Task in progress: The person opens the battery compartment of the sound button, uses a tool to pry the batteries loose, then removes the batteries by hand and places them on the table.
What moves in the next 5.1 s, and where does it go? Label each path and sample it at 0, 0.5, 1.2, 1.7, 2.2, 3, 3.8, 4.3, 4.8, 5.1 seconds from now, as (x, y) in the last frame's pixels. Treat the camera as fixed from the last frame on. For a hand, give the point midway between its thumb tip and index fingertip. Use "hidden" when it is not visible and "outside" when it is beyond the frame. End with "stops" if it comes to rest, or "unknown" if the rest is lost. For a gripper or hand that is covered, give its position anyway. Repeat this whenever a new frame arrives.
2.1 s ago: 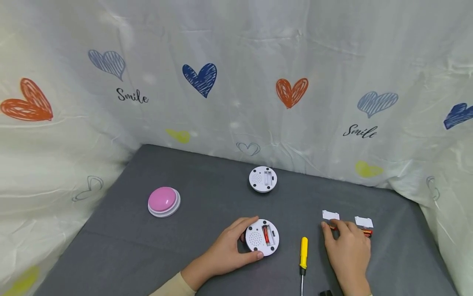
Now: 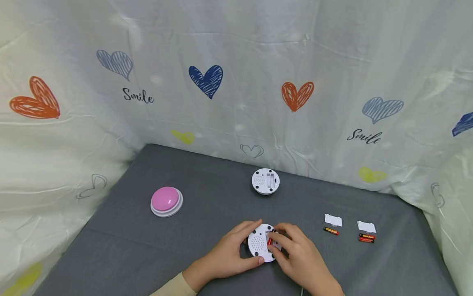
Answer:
white round sound button: (264, 243) (264, 242) (265, 242) (264, 242) (265, 242) (264, 242) (262, 242) (248, 226) (227, 200) (225, 185)
red and black battery: (270, 242) (271, 240) (280, 231) (311, 230) (328, 238) (327, 237) (330, 241) stops
left hand: (249, 235) (249, 235) (250, 235) (249, 235) (249, 235) (249, 236) (248, 235) (233, 221) (212, 196) (210, 183)
right hand: (254, 239) (255, 236) (264, 229) (293, 226) (311, 232) (300, 231) (250, 241) (234, 223) (215, 199) (215, 187)

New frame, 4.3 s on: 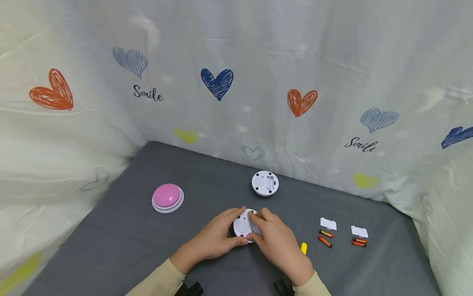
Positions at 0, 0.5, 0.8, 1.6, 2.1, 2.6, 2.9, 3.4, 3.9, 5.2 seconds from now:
white round sound button: (248, 225) (228, 199) (226, 185) (229, 173) stops
pink sound button with white base: (168, 197) (168, 197) (168, 197) (168, 197) (168, 197) (166, 199) (175, 204) (211, 217) (246, 229) (255, 226)
left hand: (233, 220) (213, 195) (212, 182) (212, 171) (170, 179) (154, 195) (164, 199) (198, 212) (231, 223) (236, 221)
right hand: (234, 222) (217, 197) (216, 186) (217, 177) (174, 185) (155, 194) (165, 199) (198, 212) (233, 224) (246, 220)

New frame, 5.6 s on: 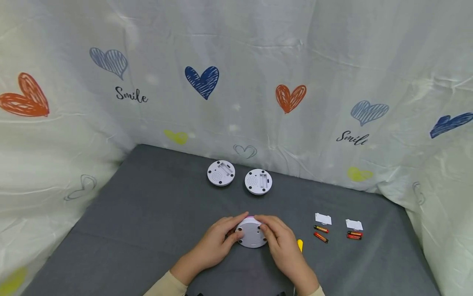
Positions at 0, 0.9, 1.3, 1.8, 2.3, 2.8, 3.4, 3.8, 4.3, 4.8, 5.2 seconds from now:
left hand: (232, 222) (237, 229) stops
right hand: (242, 219) (239, 232) (237, 239) (236, 241) (235, 242) (233, 242) (230, 242) (230, 243) (233, 244) (240, 237) (245, 234)

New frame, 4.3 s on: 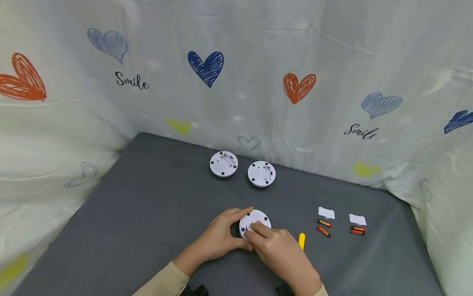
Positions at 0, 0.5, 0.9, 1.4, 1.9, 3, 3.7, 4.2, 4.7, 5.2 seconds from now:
yellow-handled screwdriver: (302, 242) (302, 242) (302, 242) (302, 242) (302, 242) (302, 242) (302, 242) (307, 262) (301, 242) (302, 218)
white battery cover: (251, 229) (257, 228) (261, 230) (262, 229) (290, 205) (299, 204) stops
right hand: (234, 236) (242, 230) (247, 227) (251, 224) (276, 206) (284, 206) (281, 224) (276, 236) (274, 221) (274, 202)

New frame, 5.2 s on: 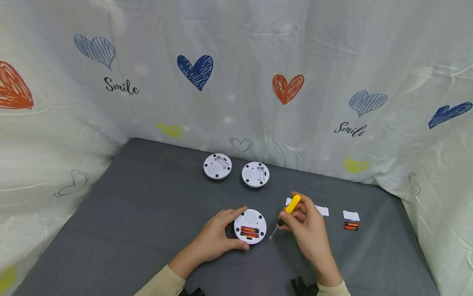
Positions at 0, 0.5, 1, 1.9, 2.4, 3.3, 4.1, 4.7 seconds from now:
yellow-handled screwdriver: (285, 216) (276, 219) (280, 220) (283, 220) (288, 219) (288, 219) (291, 223) (282, 225)
left hand: (234, 224) (235, 223) (234, 224) (234, 222) (235, 222) (233, 219) (235, 231) (237, 237)
right hand: (269, 202) (258, 213) (266, 212) (274, 209) (279, 208) (279, 207) (279, 213) (268, 217)

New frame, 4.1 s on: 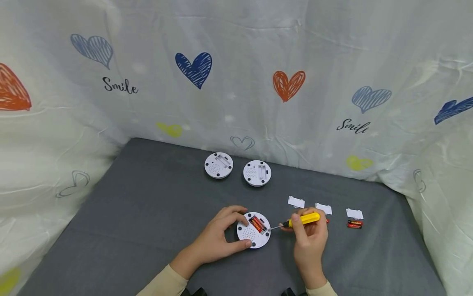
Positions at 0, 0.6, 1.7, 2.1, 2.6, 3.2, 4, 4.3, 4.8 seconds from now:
yellow-handled screwdriver: (293, 223) (284, 224) (286, 225) (293, 225) (293, 221) (278, 242) (267, 253) stops
right hand: (281, 212) (270, 217) (277, 219) (284, 218) (282, 204) (258, 223) (258, 218) (246, 223) (243, 228)

